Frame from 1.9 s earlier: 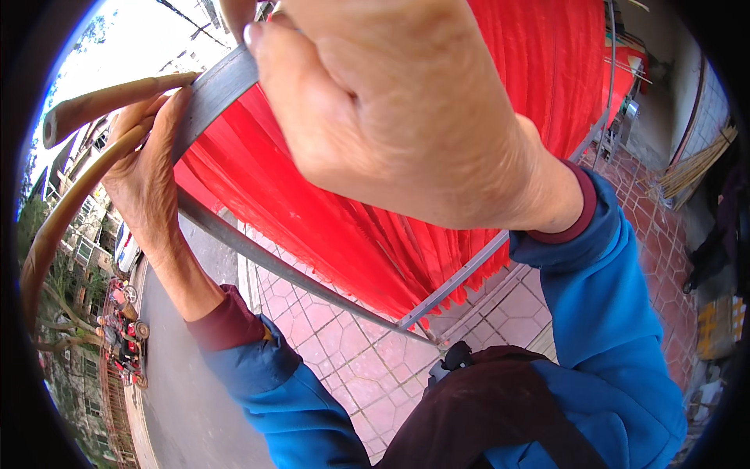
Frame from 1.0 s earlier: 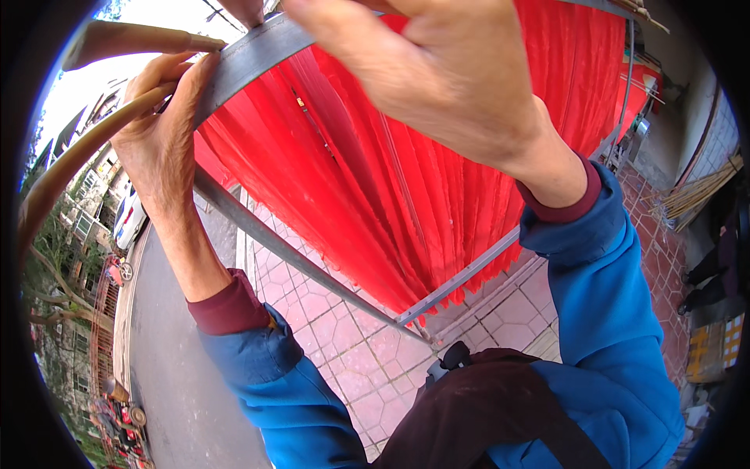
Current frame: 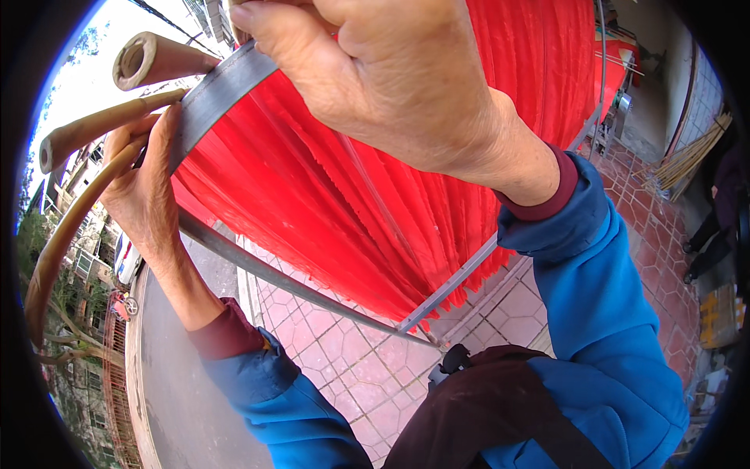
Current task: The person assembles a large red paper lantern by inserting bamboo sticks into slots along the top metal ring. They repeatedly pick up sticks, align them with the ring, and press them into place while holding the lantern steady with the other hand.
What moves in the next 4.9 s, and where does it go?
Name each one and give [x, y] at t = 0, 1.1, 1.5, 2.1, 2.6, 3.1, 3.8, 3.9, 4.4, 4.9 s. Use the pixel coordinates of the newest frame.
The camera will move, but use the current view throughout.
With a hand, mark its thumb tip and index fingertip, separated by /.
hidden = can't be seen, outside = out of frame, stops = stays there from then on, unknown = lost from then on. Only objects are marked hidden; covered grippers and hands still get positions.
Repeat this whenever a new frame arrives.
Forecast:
bamboo pole with red sheet: [240, 18] [187, 46] stops
left hand: [169, 115]/[154, 104] [153, 132]/[140, 123] [152, 132]/[135, 122] [156, 136]/[143, 130] [157, 138]/[138, 135] [155, 140]/[138, 135] [157, 137]/[139, 130] stops
right hand: [225, 31]/outside outside [277, 0]/[291, 0] outside outside outside outside outside outside outside

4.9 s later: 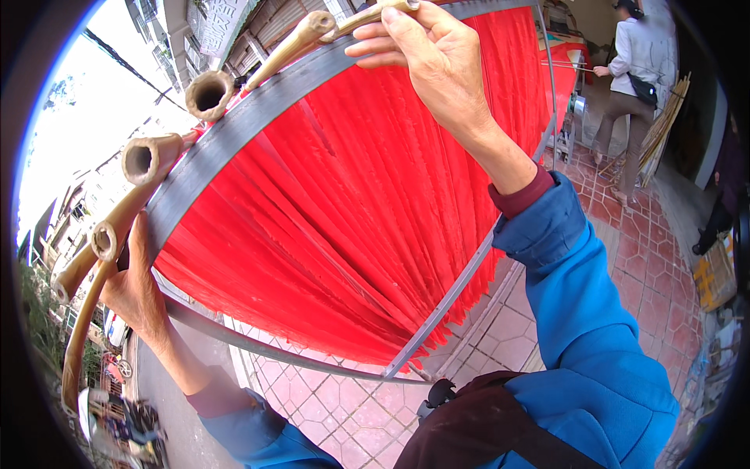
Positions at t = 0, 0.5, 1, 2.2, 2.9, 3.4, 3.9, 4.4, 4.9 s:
bamboo pole with red sheet: [375, 14] [357, 17] [327, 31] stops
bamboo pole with red sheet: hidden hidden [395, 8] outside stops
thin bamboo pole with red sheet: hidden hidden hidden [396, 12] [399, 7] [404, 5] [357, 24] [344, 34] [374, 28]
left hand: [134, 223]/[120, 217] [134, 223]/[120, 216] [132, 228]/[118, 218] [121, 245]/[106, 238] [109, 267]/[107, 258] [118, 274]/[101, 264] [334, 168]/[344, 130] [358, 78]/[368, 37] [352, 80]/[353, 36]
right hand: [383, 13]/[366, 15] [340, 29]/[327, 38] [398, 17]/[385, 10] [429, 32]/[419, 5] outside/[406, 2] [438, 9]/outside [412, 57]/[402, 27] [420, 71]/[408, 41] [435, 43]/[431, 14]

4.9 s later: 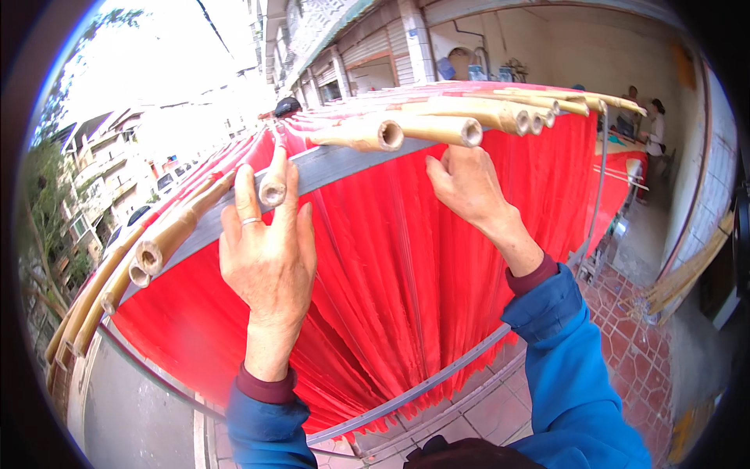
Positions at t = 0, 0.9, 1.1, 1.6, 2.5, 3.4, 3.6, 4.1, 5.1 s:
bamboo pole with red sheet: [367, 134] [265, 161] [288, 152] [301, 155] stops
bamboo pole with red sheet: [445, 129] [445, 129] [445, 129] [327, 154] [328, 161] [290, 168] [293, 166] [314, 130] [316, 90]
thick bamboo pole with red sheet: [498, 116] [498, 116] [498, 116] [498, 116] [498, 116] [498, 116] [421, 129] [366, 120] [335, 84]
bamboo pole with red sheet: [530, 122] [530, 122] [530, 122] [530, 122] [530, 122] [476, 120] [470, 122] [482, 108] hidden
left hand: [291, 210]/[289, 162] [278, 214]/[261, 166] [293, 215]/[276, 173] [334, 185]/[316, 144] [361, 181]/[355, 128] [361, 175]/[341, 125] [372, 181]/[349, 126] [368, 199]/[370, 122] [351, 188]/[368, 117]
right hand: [434, 160]/[441, 116] [417, 157]/[417, 108] [418, 158]/[418, 109] [421, 159]/[422, 108] [417, 162]/[420, 109] [419, 160]/[421, 109] [419, 165]/[418, 114] [413, 163]/[414, 107] [415, 149]/[418, 97]

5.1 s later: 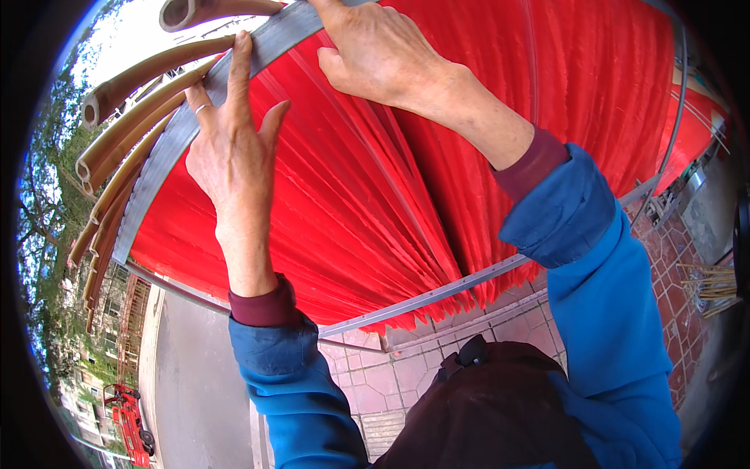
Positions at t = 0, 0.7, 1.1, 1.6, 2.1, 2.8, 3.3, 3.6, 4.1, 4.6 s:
bamboo pole with red sheet: [143, 77] [204, 23] [193, 49] [172, 74] [191, 52] [256, 8] [250, 10] outside stops
thick bamboo pole with red sheet: [202, 11] [202, 11] [202, 11] [202, 11] [202, 11] [202, 11] outside outside outside outside
left hand: [277, 102]/[245, 37] [316, 60]/outside [303, 56]/[276, 4] [290, 60]/[266, 6] [322, 61]/[297, 7] [342, 36]/outside [356, 54]/outside [412, 34]/outside [403, 17]/outside [409, 24]/outside
right hand: [336, 40]/outside [349, 43]/[323, 2] [442, 11]/outside outside [477, 0]/outside [466, 5]/outside [461, 8]/outside stops

